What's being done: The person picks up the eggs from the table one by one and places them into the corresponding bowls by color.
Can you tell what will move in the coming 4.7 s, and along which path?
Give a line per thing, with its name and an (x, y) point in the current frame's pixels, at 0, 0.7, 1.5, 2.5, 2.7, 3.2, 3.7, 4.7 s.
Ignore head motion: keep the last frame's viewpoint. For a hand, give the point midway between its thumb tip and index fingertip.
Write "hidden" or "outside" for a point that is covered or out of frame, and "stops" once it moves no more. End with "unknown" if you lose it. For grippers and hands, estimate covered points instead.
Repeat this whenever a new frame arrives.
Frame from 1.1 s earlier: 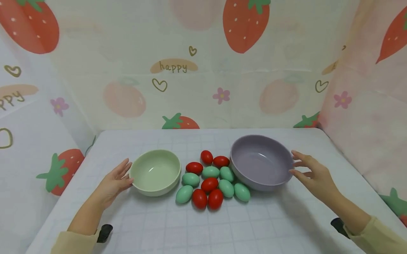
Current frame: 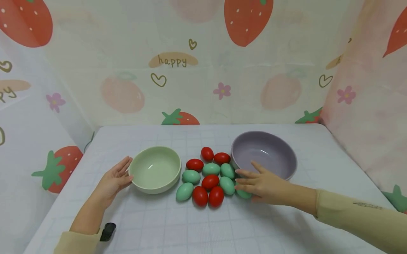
mint green egg: (243, 190) (241, 191) (238, 183) (229, 162) (228, 159) (217, 156) (207, 151) (186, 147)
right hand: (239, 190) (238, 190) (234, 181) (228, 156) (227, 153) (219, 150) (208, 145) (188, 142)

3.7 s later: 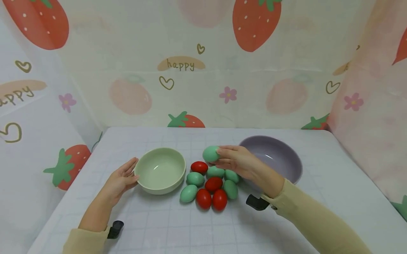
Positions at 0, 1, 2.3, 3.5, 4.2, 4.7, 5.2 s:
mint green egg: (212, 154) (191, 149) (167, 158) (157, 174) (151, 175) (158, 173) (158, 173)
right hand: (213, 148) (193, 145) (169, 151) (158, 168) (158, 172) stops

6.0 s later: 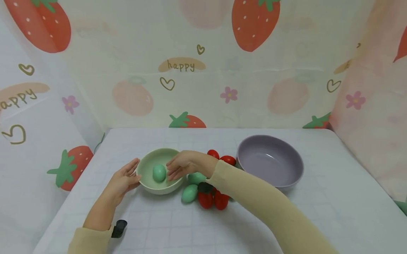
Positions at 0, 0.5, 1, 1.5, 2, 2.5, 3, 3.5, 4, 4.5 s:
mint green egg: (232, 190) (232, 190) (232, 190) (232, 190) (232, 190) (232, 190) (232, 189) (231, 183) (229, 171) (219, 164)
right hand: (167, 165) (182, 159) (200, 157) (215, 166) (226, 182) (227, 185) (227, 186) (227, 179) (225, 168) (216, 161)

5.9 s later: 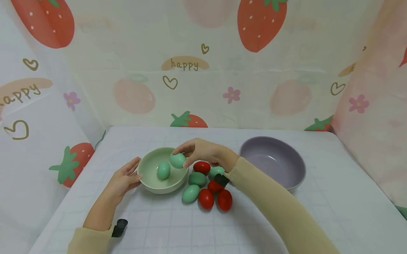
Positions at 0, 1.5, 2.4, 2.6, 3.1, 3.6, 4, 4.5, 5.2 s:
mint green egg: (178, 160) (161, 183) (160, 183) (161, 183) (163, 182) stops
right hand: (177, 158) (162, 181) (161, 180) (163, 179) (166, 176) (174, 166) (189, 160) (207, 157) (216, 163)

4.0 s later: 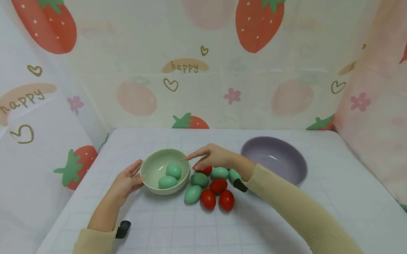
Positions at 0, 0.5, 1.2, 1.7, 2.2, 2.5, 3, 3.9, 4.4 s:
mint green egg: (219, 174) (219, 174) (219, 174) (219, 174) (218, 174) (218, 173) (218, 168) (211, 158) (203, 159)
right hand: (190, 161) (208, 158) (217, 163) (216, 167) (215, 166) (214, 166) (213, 158) (208, 153) (199, 156)

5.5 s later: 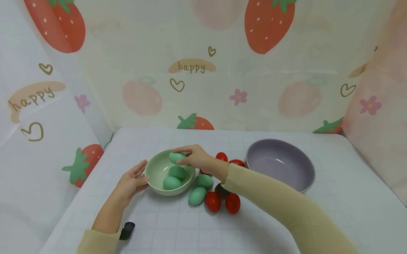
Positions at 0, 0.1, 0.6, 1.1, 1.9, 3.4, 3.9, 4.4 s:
mint green egg: (178, 157) (177, 159) (174, 160) (171, 164) (170, 168) stops
right hand: (174, 155) (173, 155) (170, 158) (169, 159) (168, 163) (196, 166) (201, 173) (200, 178)

